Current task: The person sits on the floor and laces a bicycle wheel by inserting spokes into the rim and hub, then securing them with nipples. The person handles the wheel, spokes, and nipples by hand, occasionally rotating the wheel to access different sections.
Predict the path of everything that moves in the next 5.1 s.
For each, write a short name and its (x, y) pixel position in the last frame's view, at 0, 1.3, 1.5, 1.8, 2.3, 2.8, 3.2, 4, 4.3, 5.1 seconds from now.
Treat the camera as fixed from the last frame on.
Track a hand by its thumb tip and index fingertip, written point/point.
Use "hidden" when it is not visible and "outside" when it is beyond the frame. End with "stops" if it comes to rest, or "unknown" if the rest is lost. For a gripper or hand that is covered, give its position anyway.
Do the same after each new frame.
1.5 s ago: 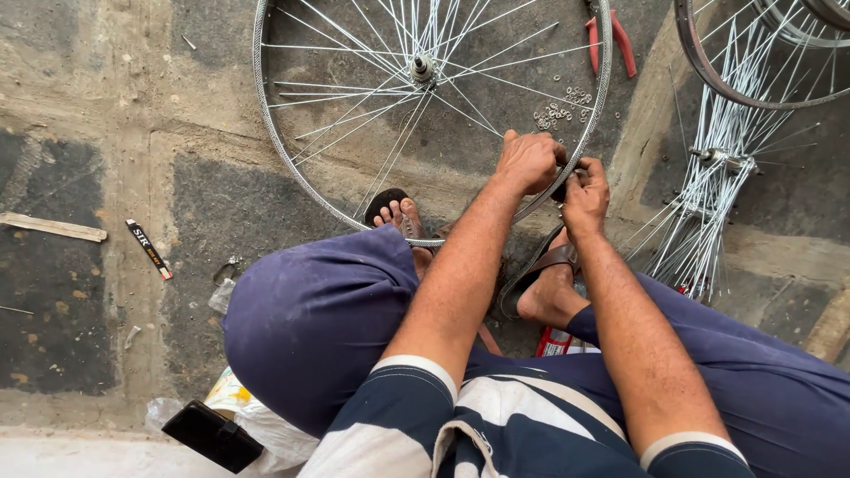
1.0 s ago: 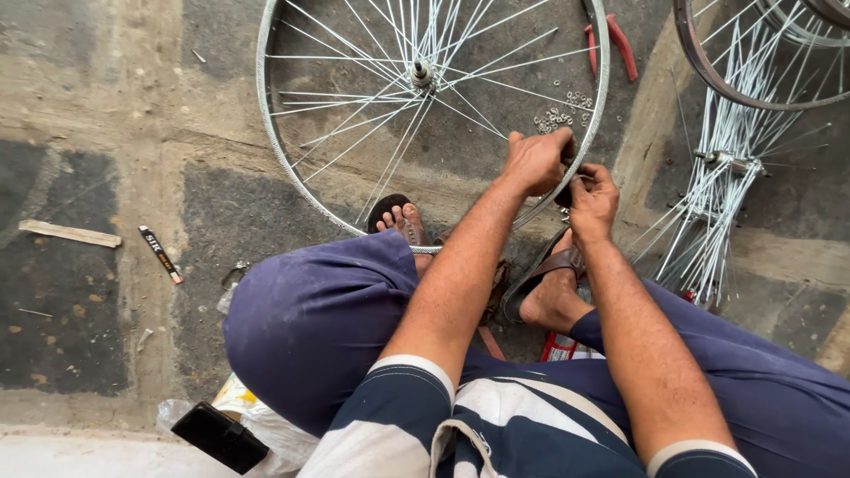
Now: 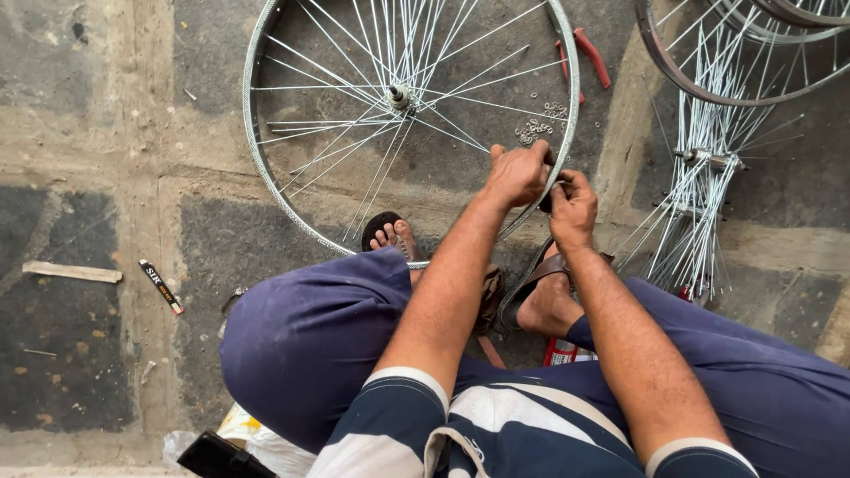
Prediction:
left hand: (543, 170)/(546, 164) (543, 171)/(551, 158) (545, 170)/(552, 159) (546, 171)/(552, 157) (545, 174)/(553, 160) (542, 167)/(550, 153) (516, 131)/(509, 122) (512, 175)/(502, 157) (507, 181)/(499, 163) (540, 184)/(532, 171)
right hand: (553, 185)/(554, 174) (551, 191)/(564, 171) (552, 191)/(567, 171) (551, 191)/(566, 172) (551, 191)/(567, 171) (569, 189)/(574, 173) (586, 148)/(591, 142) (542, 190)/(532, 185) (520, 193)/(528, 196) (604, 180)/(599, 175)

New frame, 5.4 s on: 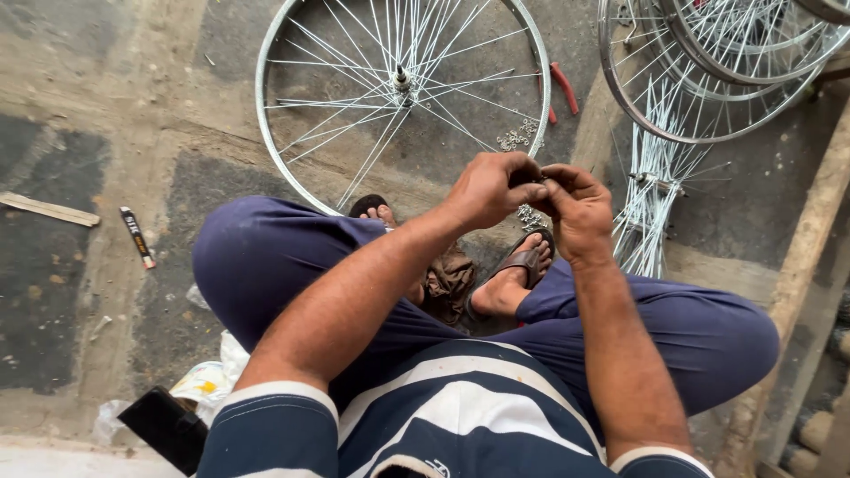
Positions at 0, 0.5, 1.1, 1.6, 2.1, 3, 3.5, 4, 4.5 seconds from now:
left hand: (539, 189)/(534, 173) (539, 179)/(539, 172) (536, 182)/(539, 176) (514, 193)/(523, 188) (590, 268)/(594, 247) (567, 286)/(576, 275) (641, 214)/(645, 207) (499, 154)/(479, 152) (496, 184)/(491, 184)
right hand: (549, 181)/(546, 170) (551, 192)/(554, 183) (539, 191)/(543, 183) (544, 175)/(549, 167) (443, 205)/(440, 193) (513, 143)/(503, 142) (464, 195)/(459, 187) (520, 217)/(520, 209) (530, 181)/(535, 175)

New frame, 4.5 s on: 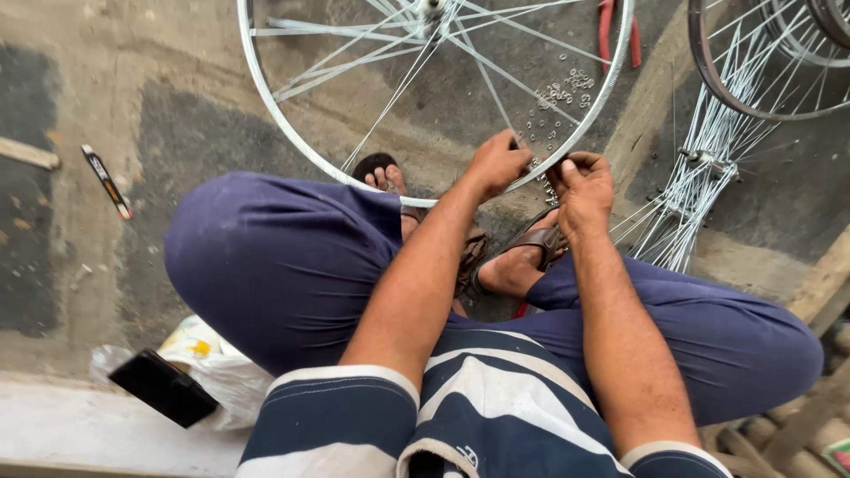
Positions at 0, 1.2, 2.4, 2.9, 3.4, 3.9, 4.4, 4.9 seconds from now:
silver spoked bicycle wheel: (433, 13) (381, 11) outside outside outside outside outside outside
left hand: (527, 154)/(518, 152) (554, 129)/(546, 126) (555, 145)/(537, 127) (549, 156)/(534, 132) (549, 165)/(527, 141) (558, 154)/(538, 128) (551, 158)/(532, 133) (549, 155)/(530, 131)
right hand: (567, 161)/(575, 155) (567, 155)/(582, 147) (562, 164)/(566, 151) (575, 157)/(574, 143) (562, 140)/(557, 138) (577, 160)/(579, 153) (577, 161)/(578, 152) (562, 174)/(557, 170)

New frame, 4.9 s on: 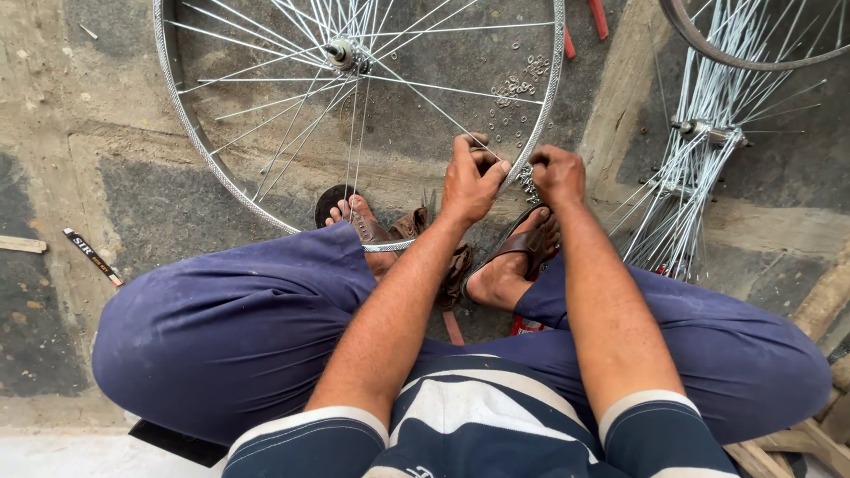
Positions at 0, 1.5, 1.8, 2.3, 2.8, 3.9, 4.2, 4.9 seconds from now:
silver spoked bicycle wheel: (349, 57) (358, 37) (360, 32) (351, 38) (373, 40) (370, 44) (378, 48) (388, 52)
small metal spoke nipple: hidden (594, 123) (572, 135) (538, 153) (508, 170) (508, 173) stops
left hand: (504, 163)/(481, 138) (519, 142)/(523, 137) (521, 133)/(529, 131) (528, 143)/(529, 136) (406, 109)/(393, 103) (344, 53)/(334, 57) (326, 74)/(324, 74) (460, 144)/(462, 151)
right hand: (538, 164)/(532, 161) (609, 124)/(604, 110) (549, 180)/(545, 169) (514, 195)/(509, 183) (516, 169)/(512, 159) (516, 179)/(513, 169) (522, 173)/(519, 163) (515, 178)/(511, 166)

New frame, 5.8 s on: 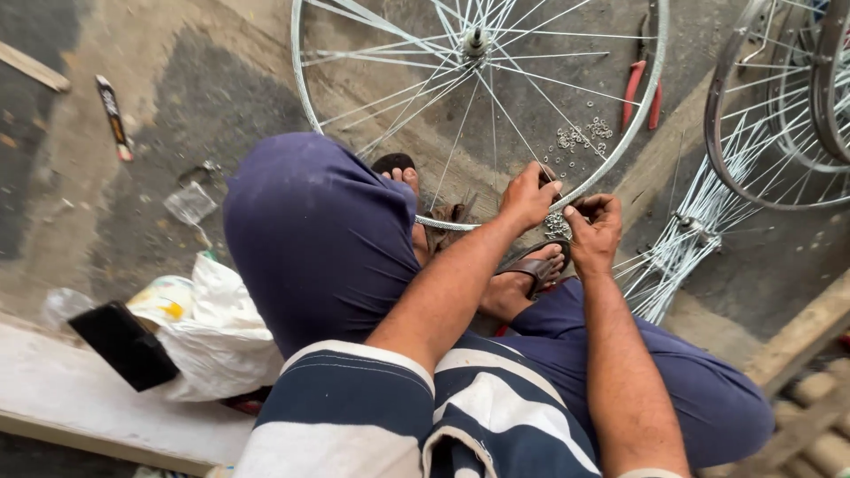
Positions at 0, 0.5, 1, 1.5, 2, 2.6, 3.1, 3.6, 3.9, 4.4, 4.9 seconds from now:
silver spoked bicycle wheel: (475, 46) (476, 40) (479, 37) (485, 41) (498, 44) (502, 48) (503, 47) (507, 54) stops
left hand: (559, 184)/(550, 178) (567, 177)/(556, 173) (565, 178)/(557, 175) (569, 186)/(559, 175) (564, 204)/(573, 193) (557, 197)/(564, 194) (556, 200)/(564, 193) (551, 201)/(563, 198) (552, 204)/(564, 198) (557, 204)/(573, 195) (565, 205)/(578, 194)
right hand: (569, 209)/(588, 201) (578, 200)/(596, 195) (574, 203)/(590, 196) (577, 208)/(581, 199) (561, 214)/(563, 206) (553, 216)/(556, 208) (554, 219)/(558, 210) (552, 221)/(559, 212) (554, 223)/(562, 213) (556, 223)/(565, 213) (562, 226)/(565, 215)

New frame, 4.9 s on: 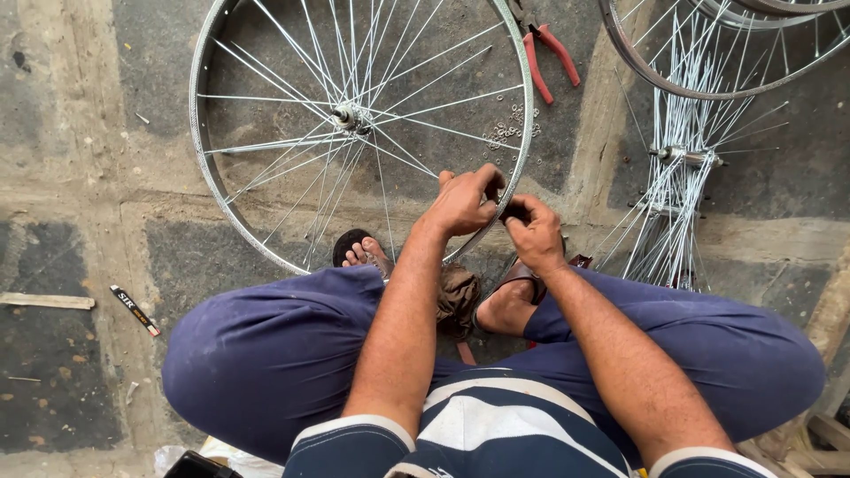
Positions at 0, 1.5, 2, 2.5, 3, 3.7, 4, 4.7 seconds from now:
left hand: (491, 205)/(501, 186) (477, 150)/(477, 145) (474, 150)/(473, 148) (466, 145)/(465, 144) (467, 144)/(466, 142) (460, 144)/(460, 141) (454, 137)/(454, 134) (480, 214)/(469, 205)
right hand: (511, 217)/(509, 203) (523, 199)/(515, 197) (514, 183)/(513, 180) (530, 129)/(533, 126) (530, 174)/(524, 166) (505, 201)/(512, 203) (533, 169)/(533, 167) (535, 192)/(535, 183)

